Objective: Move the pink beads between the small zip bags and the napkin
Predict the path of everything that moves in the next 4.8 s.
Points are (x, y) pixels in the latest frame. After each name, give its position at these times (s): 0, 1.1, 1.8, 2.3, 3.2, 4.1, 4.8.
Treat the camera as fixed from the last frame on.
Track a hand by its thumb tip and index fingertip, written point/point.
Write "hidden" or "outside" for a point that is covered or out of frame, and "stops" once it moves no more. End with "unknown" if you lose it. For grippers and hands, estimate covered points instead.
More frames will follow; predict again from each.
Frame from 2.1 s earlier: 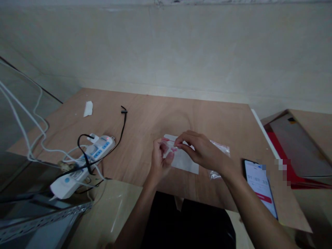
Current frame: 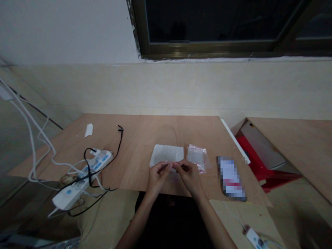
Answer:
small clear zip bag: (173, 170) (192, 158) hidden hidden hidden (161, 158) (165, 164)
stack of small zip bags with pink beads: (197, 158) (197, 158) (196, 159) (147, 152) (132, 149) (130, 152) (130, 152)
left hand: (173, 163)/(174, 165) (166, 181)/(167, 180) (169, 177)/(170, 177) (142, 148)/(144, 149) (135, 150)/(124, 143) (157, 151)/(159, 154) (165, 155)/(165, 155)
right hand: (173, 163)/(173, 168) (195, 154)/(194, 153) (196, 151)/(198, 147) (147, 144)/(147, 145) (175, 169)/(176, 161) (163, 149)/(160, 152) (165, 158)/(160, 158)

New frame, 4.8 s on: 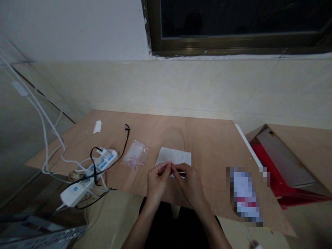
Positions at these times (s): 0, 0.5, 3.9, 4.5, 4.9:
small clear zip bag: (172, 174) (177, 182) (174, 166) (181, 167) (180, 164)
left hand: (172, 164)/(172, 163) (177, 171)/(179, 177) unknown
right hand: (172, 167)/(167, 166) (179, 175)/(174, 174) (184, 164)/(183, 167) (185, 162)/(185, 160) (178, 169)/(176, 151)

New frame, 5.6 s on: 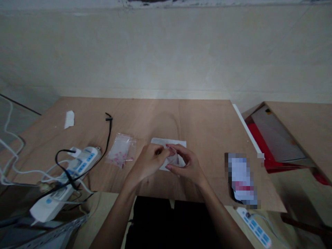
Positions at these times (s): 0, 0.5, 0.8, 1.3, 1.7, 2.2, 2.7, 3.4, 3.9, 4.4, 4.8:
small clear zip bag: (173, 158) (167, 156) (168, 156) (198, 138) (201, 145) (200, 142) (198, 141) (198, 145) stops
small clear zip bag: hidden hidden hidden hidden hidden hidden (124, 142) (154, 157) (166, 161) (167, 169) (166, 172)
left hand: (170, 150)/(165, 160) (165, 141)/(174, 147) (176, 142)/(178, 143) (171, 140)/(173, 145) (174, 143)/(174, 145) (172, 142)/(170, 143) (133, 138)/(118, 135) (165, 159)/(154, 142) (166, 162)/(168, 163) stops
right hand: (165, 167)/(166, 147) (170, 159)/(169, 155) (168, 156)/(169, 157) (190, 136)/(195, 125) (192, 139)/(197, 130) (193, 139)/(201, 130) (194, 138)/(201, 130) (160, 155)/(156, 154) (169, 164)/(166, 168) (168, 167)/(163, 166) (168, 168)/(163, 169)

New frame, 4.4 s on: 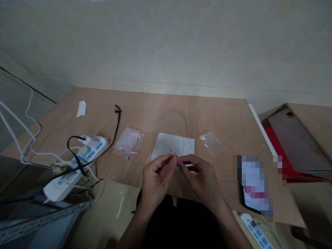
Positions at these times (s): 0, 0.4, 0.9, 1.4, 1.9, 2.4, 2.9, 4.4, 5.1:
small clear zip bag: (175, 165) (174, 166) (176, 166) (181, 167) (176, 156) (173, 152) (208, 141) (215, 144) (215, 144)
small clear zip bag: hidden hidden hidden hidden hidden hidden hidden (160, 136) (170, 141)
left hand: (176, 159)/(178, 157) (173, 158)/(177, 157) (166, 166)/(165, 175) (174, 166)/(172, 178) (174, 143)/(179, 149) (177, 141)/(179, 148) (179, 140)/(180, 145) (158, 140)/(150, 131) (166, 139)/(165, 142)
right hand: (177, 162)/(171, 160) (176, 163)/(171, 163) (186, 163)/(185, 168) (175, 185)/(173, 155) (177, 162)/(172, 155) (179, 155)/(177, 150) (203, 141)/(210, 132) (181, 136)/(177, 131) (176, 136)/(172, 138)

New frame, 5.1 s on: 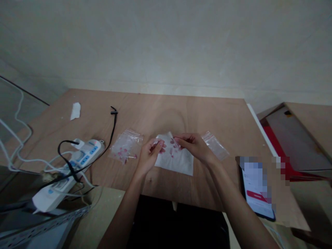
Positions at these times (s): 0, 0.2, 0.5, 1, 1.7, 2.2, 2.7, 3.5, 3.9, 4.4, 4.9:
small clear zip bag: (168, 144) (173, 147) (174, 150) (177, 157) (189, 161) (177, 160) (193, 141) (209, 140) (210, 141) (214, 147) (214, 147)
small clear zip bag: hidden hidden hidden hidden hidden hidden hidden hidden (132, 139) (144, 143) (161, 153)
left hand: (164, 141)/(163, 145) (167, 145)/(166, 150) (167, 148)/(166, 151) (175, 153)/(174, 161) (176, 153)/(170, 167) (176, 144)/(177, 150) unknown
right hand: (174, 138)/(170, 140) (181, 144)/(176, 148) (181, 150)/(179, 153) (181, 153)/(180, 159) (184, 175)/(180, 149) (174, 157)/(176, 158) (185, 151)/(183, 134) (206, 142)/(213, 133) (207, 142)/(216, 131) (178, 139)/(174, 134) (168, 148)/(167, 150)

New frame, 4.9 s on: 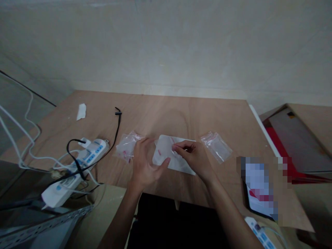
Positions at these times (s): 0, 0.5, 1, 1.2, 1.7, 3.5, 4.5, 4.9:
small clear zip bag: (164, 151) (175, 150) (178, 158) (178, 159) (180, 158) (188, 143) (212, 142) (213, 141)
left hand: (166, 154)/(158, 140) (175, 150)/(176, 148) (177, 151)/(179, 156) (177, 154)/(178, 158) (172, 162)/(171, 169) unknown
right hand: (171, 146)/(171, 149) (177, 154)/(172, 152) (179, 156)/(172, 152) (179, 157)/(173, 154) (188, 158)/(183, 151) (186, 151)/(185, 140) (208, 144)/(223, 135) (210, 144)/(225, 134)

